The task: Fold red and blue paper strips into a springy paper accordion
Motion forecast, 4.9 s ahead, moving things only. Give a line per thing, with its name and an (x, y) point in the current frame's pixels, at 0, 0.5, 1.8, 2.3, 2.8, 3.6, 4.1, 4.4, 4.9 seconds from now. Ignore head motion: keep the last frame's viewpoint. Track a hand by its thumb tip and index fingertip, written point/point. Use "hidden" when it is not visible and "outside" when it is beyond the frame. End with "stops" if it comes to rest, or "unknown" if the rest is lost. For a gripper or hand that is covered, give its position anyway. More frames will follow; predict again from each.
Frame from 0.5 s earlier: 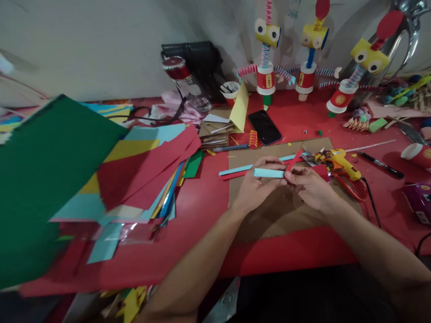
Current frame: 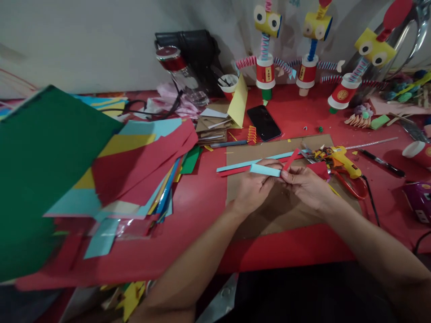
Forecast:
left hand: (280, 173)/(285, 173) (284, 174)/(285, 180) (282, 168)/(279, 181) (284, 170)/(282, 179) (284, 170)/(279, 178) (287, 170)/(286, 172) (285, 167)/(284, 171) (281, 163)/(280, 166) (283, 164)/(283, 169)

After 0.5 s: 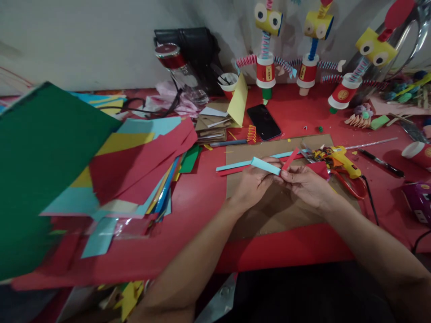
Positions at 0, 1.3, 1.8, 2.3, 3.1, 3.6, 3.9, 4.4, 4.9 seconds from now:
left hand: (284, 174)/(285, 180) (282, 167)/(278, 180) (284, 170)/(282, 178) (284, 170)/(279, 177) (287, 169)/(286, 171) (285, 167)/(284, 170) (281, 162)/(280, 165) (283, 164)/(283, 169) (284, 167)/(285, 171)
right hand: (279, 174)/(279, 176) (281, 169)/(277, 171) (279, 167)/(282, 170) (278, 169)/(283, 172) (275, 171)/(282, 173) (277, 169)/(281, 173) (275, 176)/(278, 169) (277, 167)/(281, 172) (278, 164)/(280, 173)

